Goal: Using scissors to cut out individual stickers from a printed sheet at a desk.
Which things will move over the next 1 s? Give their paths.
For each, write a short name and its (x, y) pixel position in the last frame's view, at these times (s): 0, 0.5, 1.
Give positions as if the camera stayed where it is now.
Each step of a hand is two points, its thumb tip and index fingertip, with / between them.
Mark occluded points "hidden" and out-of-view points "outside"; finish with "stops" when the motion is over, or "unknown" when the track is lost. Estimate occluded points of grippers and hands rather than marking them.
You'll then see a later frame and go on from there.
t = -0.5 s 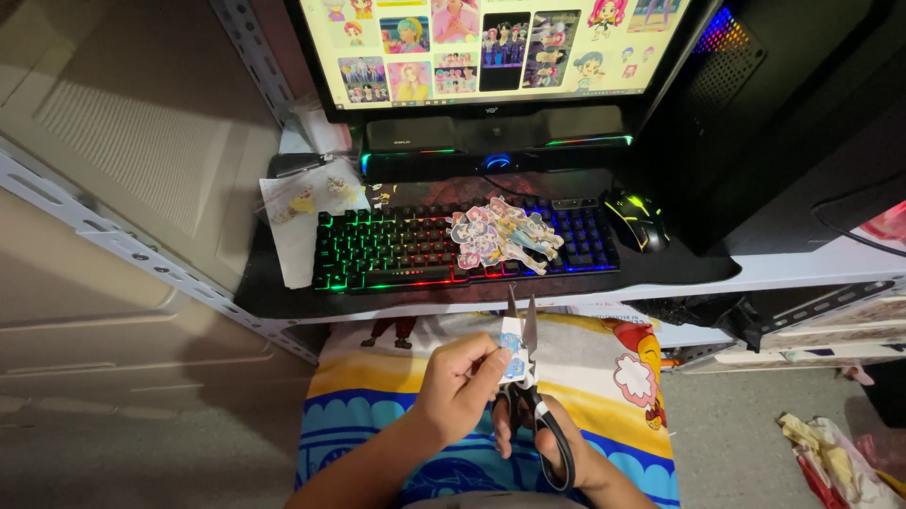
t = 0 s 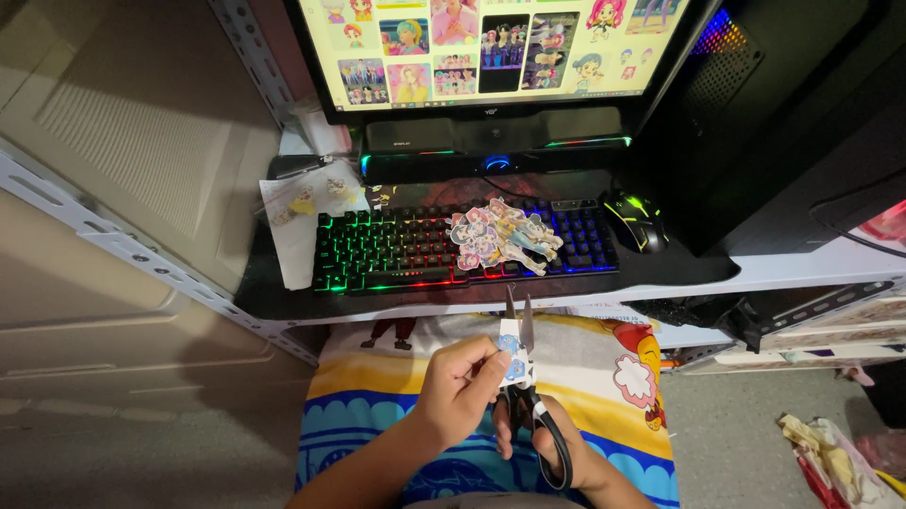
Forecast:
left hand: (504, 356)/(490, 386) (495, 352)/(485, 383) (488, 347)/(474, 377)

